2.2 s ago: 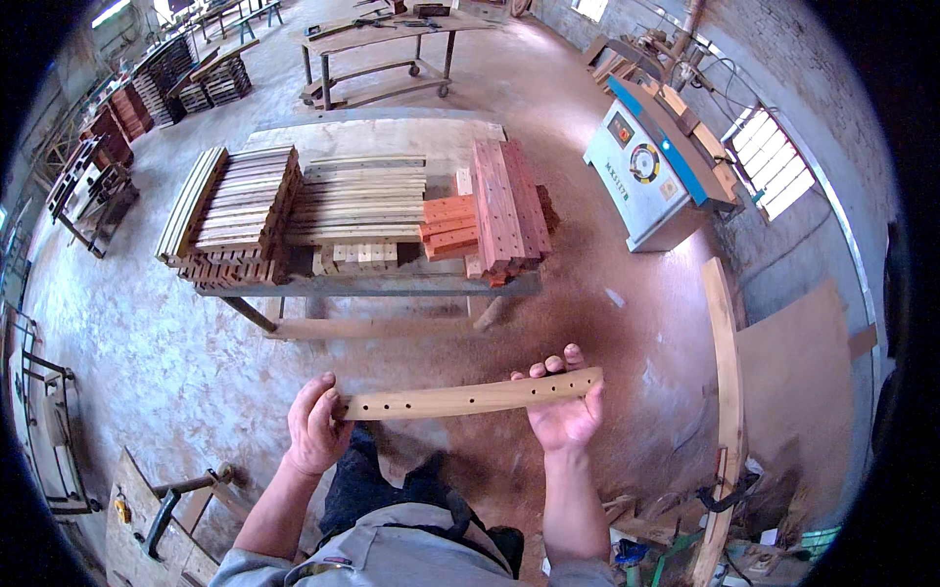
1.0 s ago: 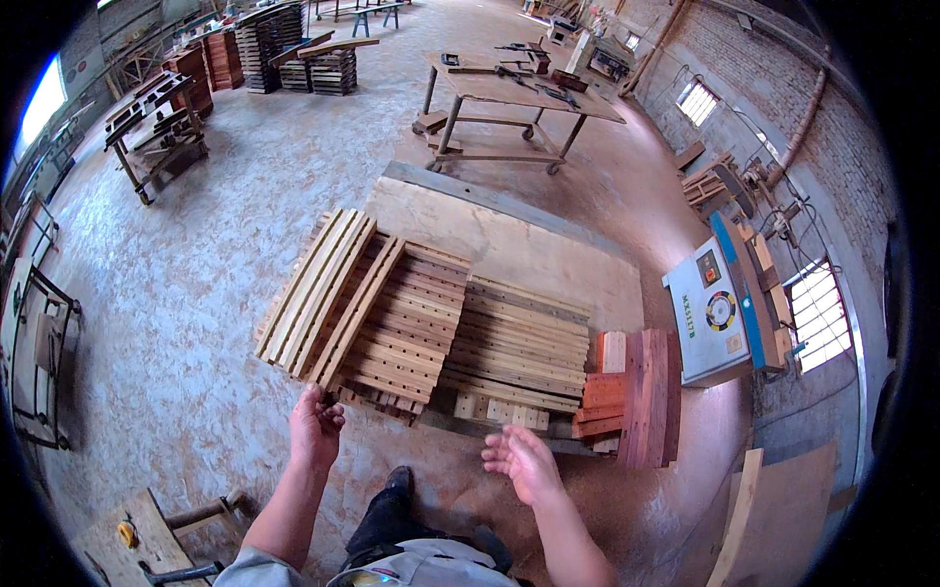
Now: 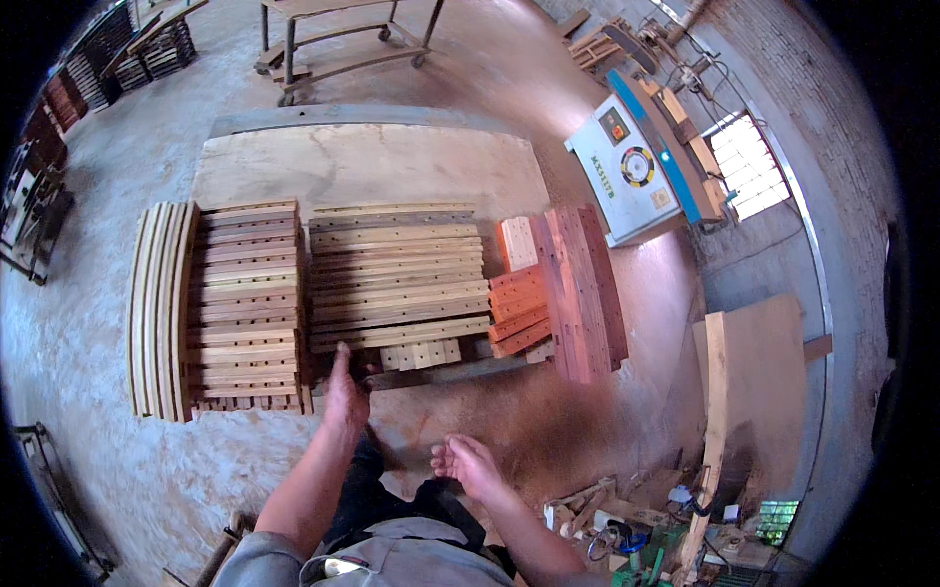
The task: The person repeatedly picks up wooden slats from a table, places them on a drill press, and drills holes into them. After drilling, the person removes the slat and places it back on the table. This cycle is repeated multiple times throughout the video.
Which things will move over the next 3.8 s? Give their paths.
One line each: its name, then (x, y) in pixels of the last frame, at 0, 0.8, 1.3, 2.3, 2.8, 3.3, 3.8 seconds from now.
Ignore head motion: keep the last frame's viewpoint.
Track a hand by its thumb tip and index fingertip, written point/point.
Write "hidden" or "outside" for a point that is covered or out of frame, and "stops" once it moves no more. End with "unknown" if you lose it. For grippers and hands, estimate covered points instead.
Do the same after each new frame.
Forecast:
pale drilled wooden slats: (399, 333) (484, 461) (647, 562) (689, 534) (685, 520) (674, 545) (672, 552)
black vise clamp lever: hidden hidden hidden outside outside (632, 581) (632, 581)
left hand: (342, 347)/(354, 352) (394, 485)/(402, 482) (622, 563)/(629, 534) (705, 516)/(701, 513) (711, 504)/(707, 503) (692, 524)/(687, 522) (684, 531)/(679, 529)
right hand: (454, 438)/(446, 442) (536, 491)/(525, 482) (657, 573)/(662, 561) outside outside outside outside

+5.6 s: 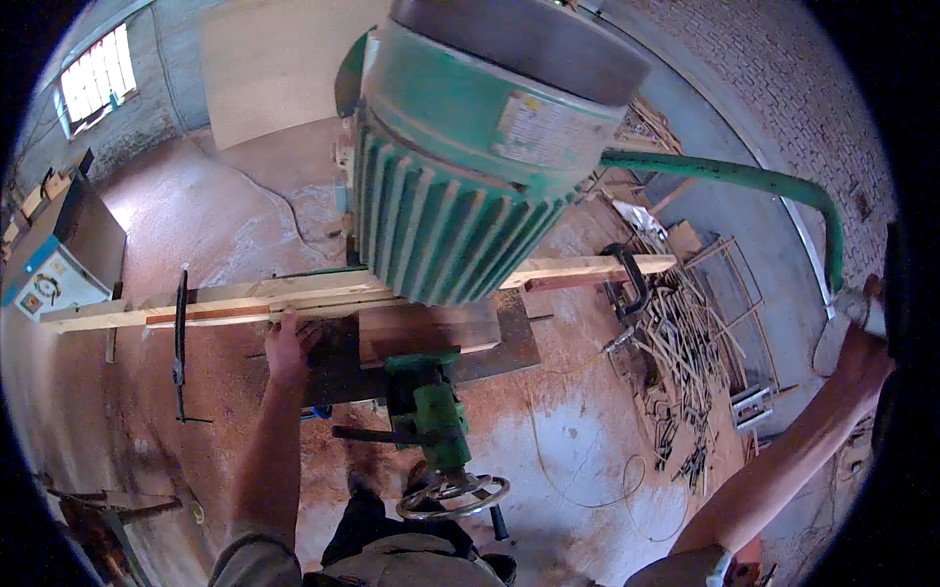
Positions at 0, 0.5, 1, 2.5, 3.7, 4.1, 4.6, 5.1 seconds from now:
pale drilled wooden slats: (367, 301) (368, 304) (368, 306) (376, 298) (427, 300) (463, 298) stops
green drill feed lever with white grip: hidden (771, 300) (707, 380) (756, 18) (756, 18) (756, 18) (791, 96) (786, 283)
black vise clamp lever: (374, 436) (374, 436) (374, 436) (374, 436) (342, 419) (373, 434) stops
left hand: (291, 308)/(295, 308) (289, 307)/(295, 309) (289, 306)/(296, 309) (281, 310)/(285, 313) (325, 328)/(324, 321) (316, 367)/(316, 361) stops

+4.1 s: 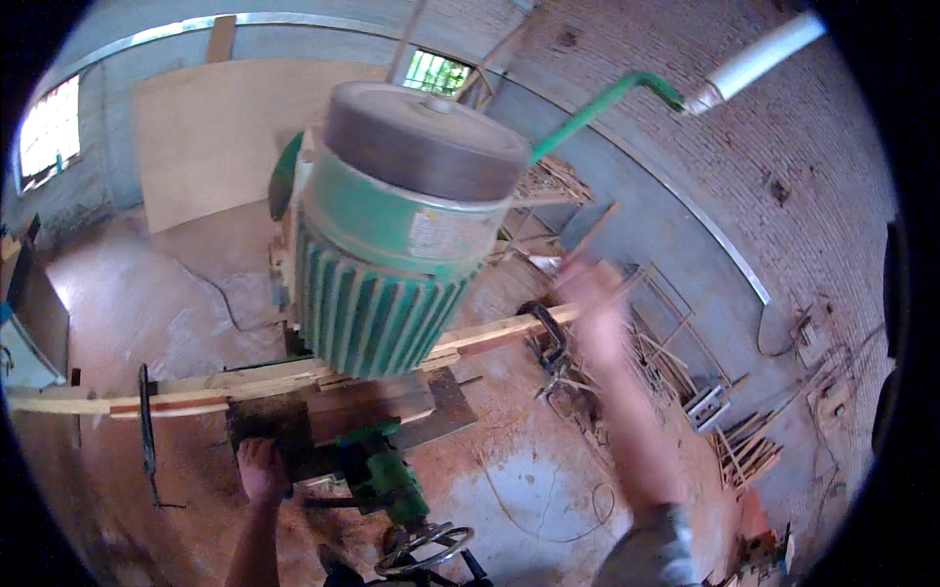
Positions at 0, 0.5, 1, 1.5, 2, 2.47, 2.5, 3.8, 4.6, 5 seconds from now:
pale drilled wooden slats: (389, 374) (389, 374) (389, 374) (389, 374) (389, 374) (389, 374) (389, 374) (482, 351) hidden hidden
green drill feed lever with white grip: (637, 79) (670, 140) (671, 308) (636, 390) (590, 432) (670, 159) (659, 136) (624, 90) stops
black vise clamp lever: (335, 502) (335, 502) (335, 502) (335, 502) (335, 502) (348, 503) (350, 503) (445, 468) stops
left hand: (275, 449)/(273, 444) (277, 452)/(275, 446) (274, 449)/(273, 443) (274, 451)/(273, 443) (276, 450)/(273, 442) (283, 482)/(288, 471) (277, 481)/(286, 470) (383, 562)/(353, 539) unknown
right hand: (556, 293)/(558, 281) (779, 145)/(768, 142) (774, 399)/(756, 390) (703, 484)/(687, 469) (627, 516)/(621, 497) (756, 242)/(743, 218) (742, 230)/(725, 207) (540, 322)/(523, 324) outside unknown

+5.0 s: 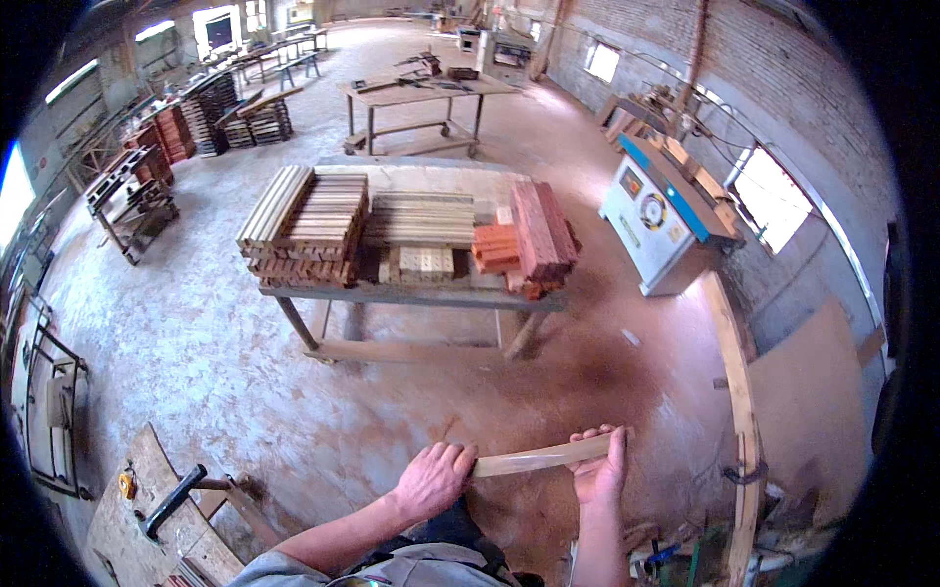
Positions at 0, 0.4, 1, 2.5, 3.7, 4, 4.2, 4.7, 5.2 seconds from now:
pale drilled wooden slats: (529, 459) (468, 315) (309, 196) (304, 204) hidden hidden hidden hidden hidden
pale drilled wooden slats: (419, 241) (419, 241) (419, 241) (403, 292) (721, 525) (727, 517) (725, 515) (718, 524) (711, 566)
left hand: (468, 471)/(469, 452) (429, 373)/(422, 348) (298, 229)/(290, 220) (349, 300)/(357, 302) (742, 477)/(742, 481) (748, 483)/(747, 485) (751, 482)/(750, 484) (749, 493)/(747, 493) (730, 538)/(724, 538)
right hand: (622, 430)/(606, 430) (560, 345)/(552, 342) (506, 328)/(502, 333) (504, 393)/(499, 395) unknown

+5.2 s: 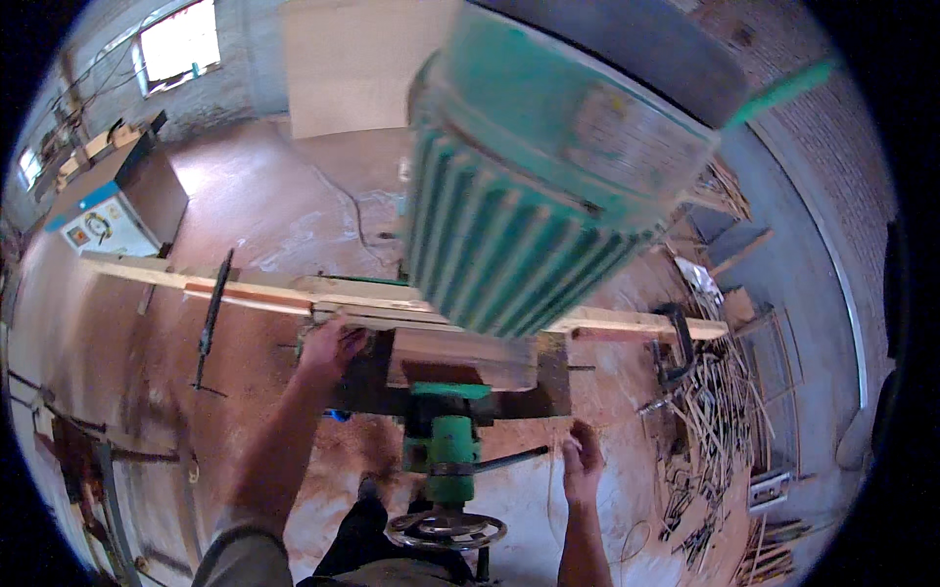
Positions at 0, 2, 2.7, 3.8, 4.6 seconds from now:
green drill feed lever with white grip: (815, 73) (866, 273) (774, 448) (871, 170) (871, 170)
left hand: (342, 311)/(347, 312) (326, 305)/(329, 306) (324, 302)/(333, 308) (311, 306)/(310, 306) (331, 312)/(328, 311)

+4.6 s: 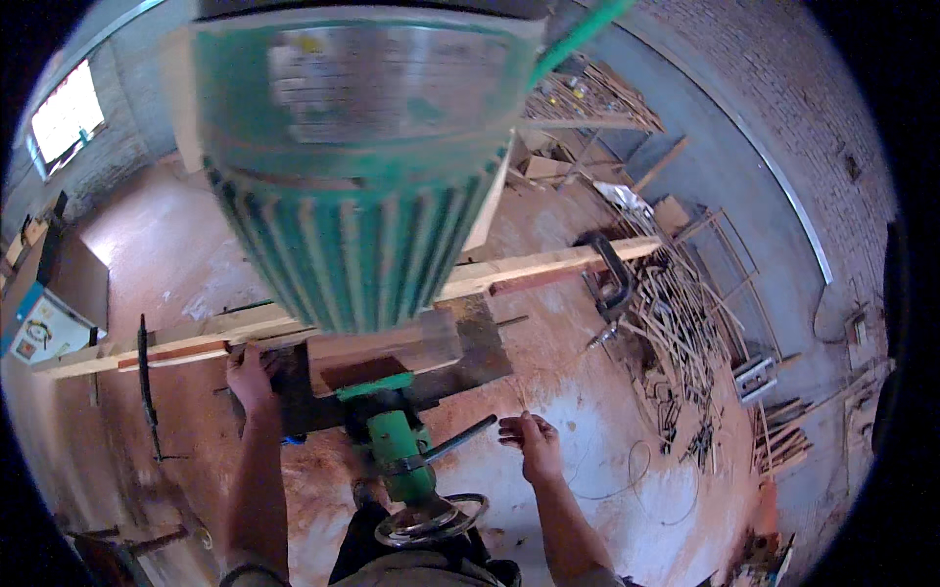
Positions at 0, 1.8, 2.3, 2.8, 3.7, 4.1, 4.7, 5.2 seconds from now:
pale drilled wooden slats: (320, 333) (400, 316) (414, 314) (414, 314) (414, 314) (414, 314) (414, 314) (397, 309)
green drill feed lever with white grip: (613, 7) (613, 7) (613, 7) (655, 82) (700, 410) (652, 434) (618, 15) (618, 15)
black vise clamp lever: (460, 439) (460, 439) (460, 439) (460, 439) (460, 439) (460, 439) (327, 465) hidden
left hand: (249, 343)/(247, 342) (309, 336)/(309, 330) (284, 401)/(282, 391) (286, 401)/(282, 393) (285, 402)/(284, 393) (285, 402)/(283, 392) (248, 442)/(268, 428) (496, 462)/(493, 415)
right hand: (526, 412)/(509, 420) (323, 450)/(334, 447) (760, 115)/(740, 107) unknown

